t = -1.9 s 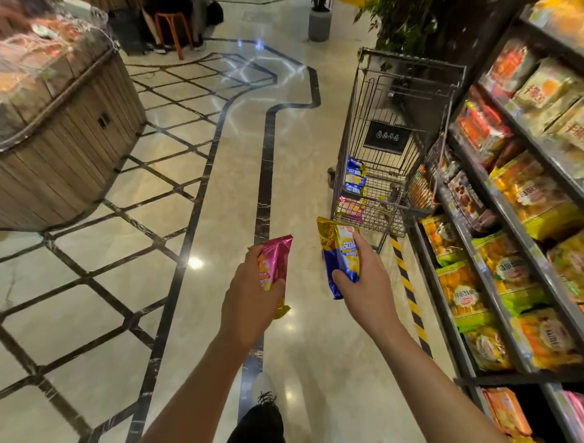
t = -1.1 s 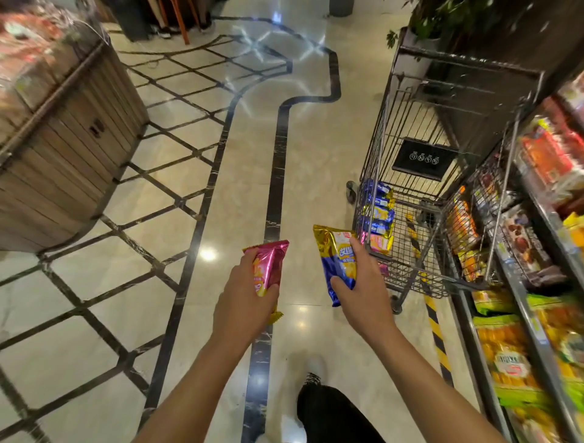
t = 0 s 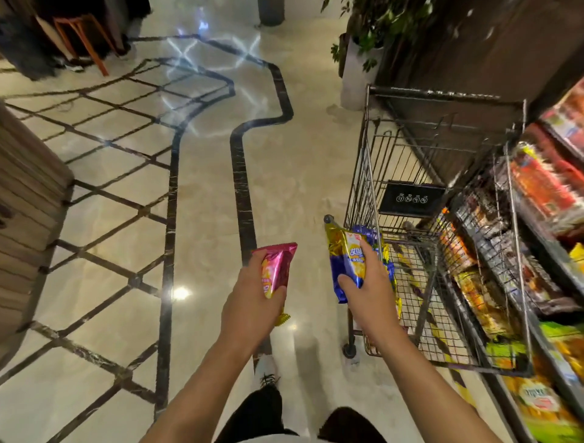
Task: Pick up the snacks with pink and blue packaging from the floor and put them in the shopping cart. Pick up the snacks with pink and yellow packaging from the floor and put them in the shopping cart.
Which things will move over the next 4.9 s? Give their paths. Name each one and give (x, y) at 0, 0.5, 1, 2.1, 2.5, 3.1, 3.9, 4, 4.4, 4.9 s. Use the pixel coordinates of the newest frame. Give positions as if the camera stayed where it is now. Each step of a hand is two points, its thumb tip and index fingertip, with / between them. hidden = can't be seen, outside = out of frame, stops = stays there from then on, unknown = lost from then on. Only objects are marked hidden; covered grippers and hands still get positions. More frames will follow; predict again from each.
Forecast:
pink snack packet: (276, 274) (293, 208) (357, 154) (427, 170) (406, 207) (383, 231) (386, 223) stops
blue and gold snack packet: (347, 261) (357, 213) (415, 171) (444, 199) (421, 226) (384, 243) stops
left hand: (285, 286)/(265, 249) (300, 216)/(289, 183) (359, 164)/(360, 134) (424, 175)/(439, 166) (399, 210)/(415, 203) (375, 234)/(390, 225) (399, 209)/(415, 208) (413, 205)/(433, 203) (482, 197)/(527, 189) (578, 236)/outside
right hand: (342, 276)/(361, 239) (355, 224)/(378, 194) (406, 184)/(433, 162) (431, 199)/(461, 204) (410, 222)/(429, 233) (372, 237)/(394, 255) (410, 224)/(433, 239) (422, 223)/(445, 240) (484, 227)/(524, 251) (571, 294)/outside

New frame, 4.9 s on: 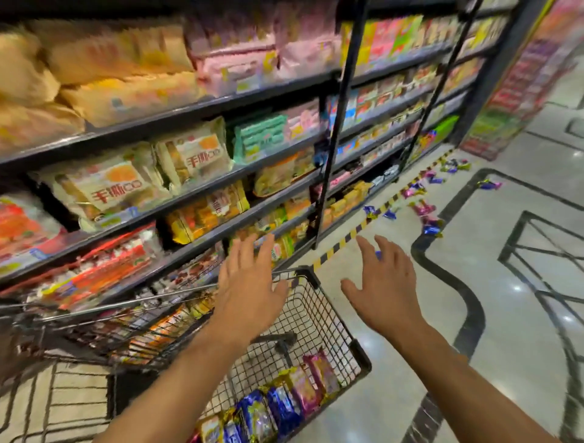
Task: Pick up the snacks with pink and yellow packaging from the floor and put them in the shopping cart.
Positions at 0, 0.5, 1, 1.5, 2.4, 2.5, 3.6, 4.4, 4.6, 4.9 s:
left hand: (290, 272)/(271, 225) (458, 263)/(444, 212) (558, 285)/(550, 236) (566, 245)/(563, 207) outside/(581, 183) outside (552, 150)/(542, 134) (544, 132)/(532, 120) (543, 130)/(531, 118) (531, 131)/(517, 120)
right hand: (347, 276)/(364, 234) (515, 282)/(540, 240) outside outside outside outside outside (570, 132)/(577, 119) (567, 127)/(571, 116) (555, 127)/(556, 116)

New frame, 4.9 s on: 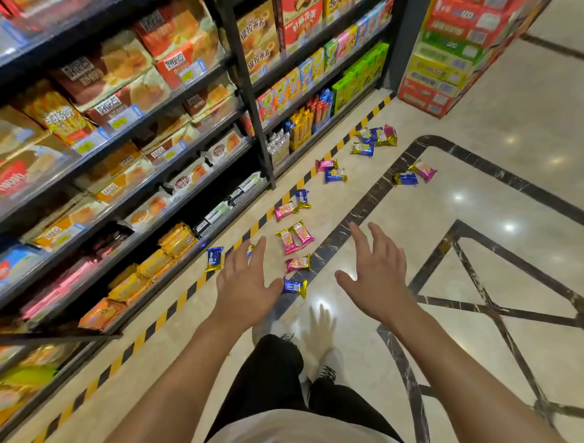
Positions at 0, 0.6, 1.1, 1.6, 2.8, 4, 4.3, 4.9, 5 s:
pink and yellow snack packet: (287, 241) (287, 241) (287, 241) (287, 241) (284, 239) (197, 165) (185, 189) (136, 331) (114, 386)
pink and yellow snack packet: (302, 234) (302, 234) (302, 234) (302, 234) (302, 232) (263, 137) (241, 144) (171, 234) (156, 274)
left hand: (280, 274)/(259, 234) (262, 201)/(245, 174) (278, 193)/(265, 174) (287, 228)/(279, 214) (289, 245)/(279, 231) (215, 175)/(176, 144) (207, 198)/(155, 171) (166, 327)/(77, 342) (152, 367)/(50, 398)
right hand: (337, 267)/(354, 221) (295, 199)/(305, 165) (292, 185)/(299, 163) (297, 224)/(299, 207) (298, 233)/(297, 221) (256, 139)/(253, 111) (236, 150)/(220, 116) (166, 252)/(123, 219) (152, 290)/(100, 259)

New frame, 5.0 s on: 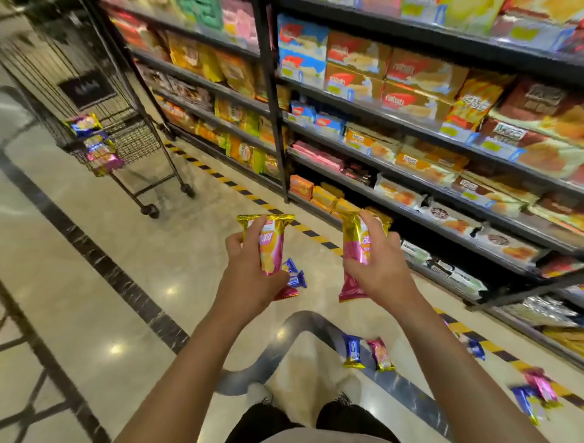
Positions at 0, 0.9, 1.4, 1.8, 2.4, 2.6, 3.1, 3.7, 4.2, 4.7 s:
pink and yellow snack packet: (271, 251) (33, 268) outside outside outside outside outside outside outside outside
pink and yellow snack packet: (359, 254) (119, 236) (62, 173) (14, 152) outside outside outside outside outside outside
left hand: (285, 274)/(263, 216) (80, 277)/(33, 242) (9, 224)/outside outside outside outside outside outside outside outside
right hand: (344, 254)/(362, 206) (116, 238)/(114, 193) (48, 173)/(43, 142) outside outside outside outside outside outside outside

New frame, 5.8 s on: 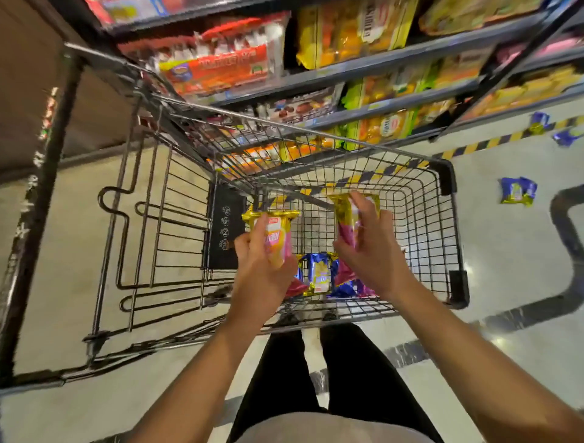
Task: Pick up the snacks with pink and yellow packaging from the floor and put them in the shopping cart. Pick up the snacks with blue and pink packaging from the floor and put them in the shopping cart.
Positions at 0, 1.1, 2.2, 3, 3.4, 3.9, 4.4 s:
pink and yellow snack packet: (277, 245) (300, 274) (308, 268) (308, 268) hidden hidden hidden
pink and yellow snack packet: (349, 233) (322, 273) (338, 279) hidden hidden hidden hidden
left hand: (293, 253)/(265, 213) (310, 276)/(295, 250) (341, 190)/(336, 153) outside outside outside outside
right hand: (337, 239)/(355, 192) (313, 275)/(324, 248) (378, 196)/(405, 157) outside outside outside outside

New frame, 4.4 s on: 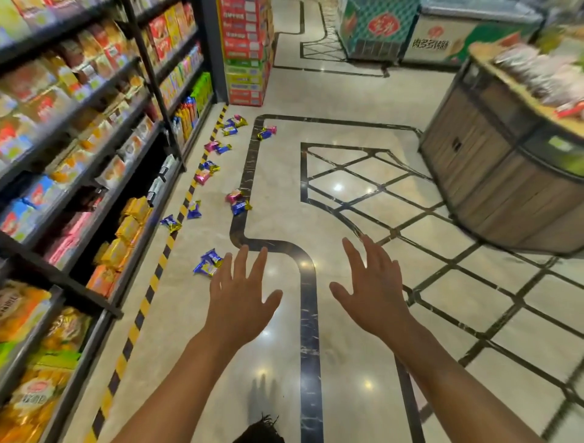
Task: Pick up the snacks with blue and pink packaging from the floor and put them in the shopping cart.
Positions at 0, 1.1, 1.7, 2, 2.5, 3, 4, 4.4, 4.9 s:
left hand: (282, 283)/(261, 242) (309, 160)/(294, 136) (295, 130)/(282, 112) (282, 116)/(270, 100) (268, 100)/(254, 90) (262, 92)/(246, 83) (215, 89)/(195, 82) (223, 90)/(205, 89) (229, 102)/(216, 105)
right hand: (329, 278)/(349, 235) (339, 153)/(347, 129) (332, 122)/(337, 104) (311, 107)/(315, 90) (291, 90)/(290, 77) (280, 76)/(273, 64) (222, 75)/(205, 68) (218, 84)/(199, 78) (226, 98)/(207, 95)

